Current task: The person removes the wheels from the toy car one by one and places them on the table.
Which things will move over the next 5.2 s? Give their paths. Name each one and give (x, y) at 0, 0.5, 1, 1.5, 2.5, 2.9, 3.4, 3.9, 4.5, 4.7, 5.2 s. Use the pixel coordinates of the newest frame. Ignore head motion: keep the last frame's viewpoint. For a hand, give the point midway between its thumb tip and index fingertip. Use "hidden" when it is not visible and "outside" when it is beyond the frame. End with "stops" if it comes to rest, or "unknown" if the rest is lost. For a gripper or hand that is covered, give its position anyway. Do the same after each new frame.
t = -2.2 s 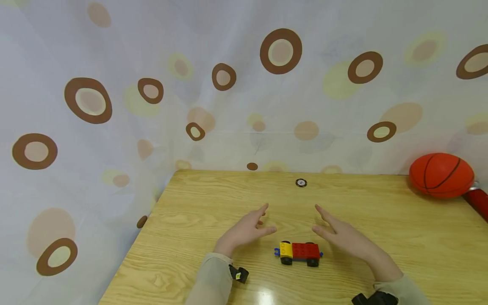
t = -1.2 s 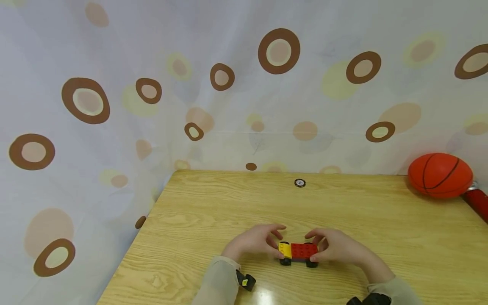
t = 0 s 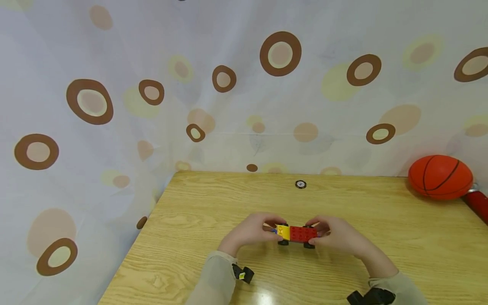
red and yellow toy car: (297, 234) (296, 226) (296, 220) (294, 214) (292, 207) (291, 208) (290, 209) stops
black toy wheel: (309, 226) (307, 219) (309, 214) (309, 212) (306, 212) (304, 213) (303, 214) (303, 216) (302, 219) stops
black toy wheel: (284, 225) (283, 215) (283, 206) (287, 198) (291, 191) (292, 192) (294, 191) (296, 194) stops
left hand: (289, 227) (288, 218) (288, 208) (288, 201) (293, 200) (293, 199) (291, 198) (292, 198) (290, 198) (291, 198) (293, 201)
right hand: (309, 232) (308, 224) (306, 216) (305, 216) (302, 214) (302, 211) (302, 207) (303, 212) (302, 215) stops

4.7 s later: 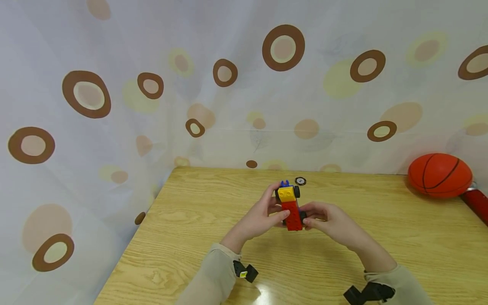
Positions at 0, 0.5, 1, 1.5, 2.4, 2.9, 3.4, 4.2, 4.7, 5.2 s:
black toy wheel: (303, 216) (302, 217) (303, 218) (304, 219) (311, 213) (311, 211) (311, 210) (310, 210) (310, 213) (309, 216)
right hand: (302, 213) (302, 214) (303, 215) (303, 218) (310, 208) (310, 207) (311, 207) (310, 208) (312, 212) (311, 214)

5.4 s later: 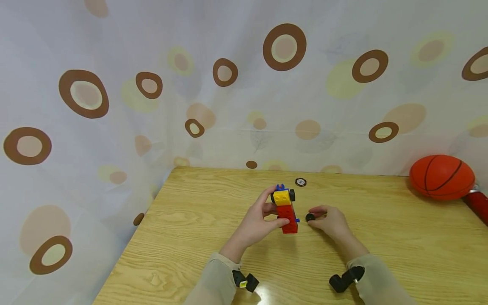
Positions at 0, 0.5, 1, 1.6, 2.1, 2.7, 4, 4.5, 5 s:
red and yellow toy car: (285, 211) (286, 211) (285, 210) (284, 212) (285, 214) (288, 217) (293, 222) stops
black toy wheel: (292, 195) (292, 195) (291, 195) (290, 195) (292, 199) (297, 203) (303, 208) stops
left hand: (288, 200) (289, 199) (288, 199) (287, 200) (288, 202) (292, 206) (298, 211) stops
right hand: (312, 215) (313, 216) (317, 205) (311, 196) (309, 196) (308, 196) (304, 205) stops

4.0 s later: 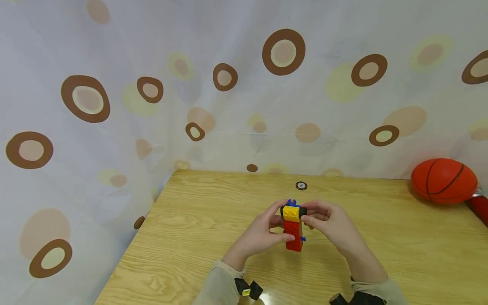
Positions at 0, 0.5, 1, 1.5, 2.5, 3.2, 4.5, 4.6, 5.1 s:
red and yellow toy car: (293, 226) (292, 228) (294, 228) (296, 226) (284, 220) stops
black toy wheel: (303, 212) (304, 214) (306, 214) (308, 212) (322, 209) (326, 209) (335, 217) stops
left hand: (297, 214) (297, 216) (298, 215) (299, 213) (290, 208) stops
right hand: (304, 208) (305, 211) (306, 211) (308, 208) (322, 201) (326, 205) (336, 215) stops

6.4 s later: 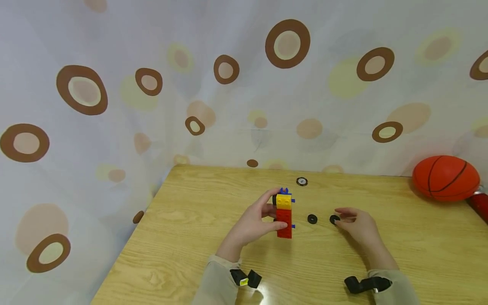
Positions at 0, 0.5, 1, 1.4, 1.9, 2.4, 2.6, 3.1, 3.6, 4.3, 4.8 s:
left hand: (290, 203) (291, 204) (293, 205) (294, 204) (293, 205) (295, 212) (295, 213) (297, 213) (296, 212) (292, 208) (293, 208)
right hand: (337, 214) (339, 206) (338, 196) (336, 194) (329, 194) (314, 196) (310, 198) (310, 200) (311, 202) (309, 207) (308, 213)

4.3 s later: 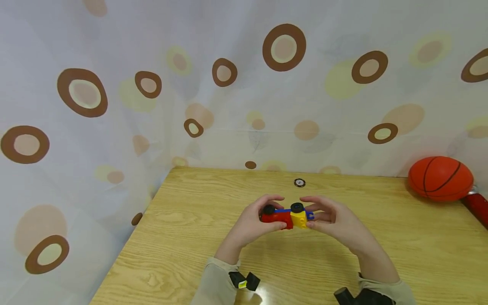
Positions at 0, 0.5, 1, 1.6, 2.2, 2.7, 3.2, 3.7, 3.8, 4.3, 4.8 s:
right hand: (306, 207) (305, 213) (306, 214) (307, 206) (306, 209) (303, 214) (302, 214) (299, 218) (298, 218) (297, 223) (303, 227)

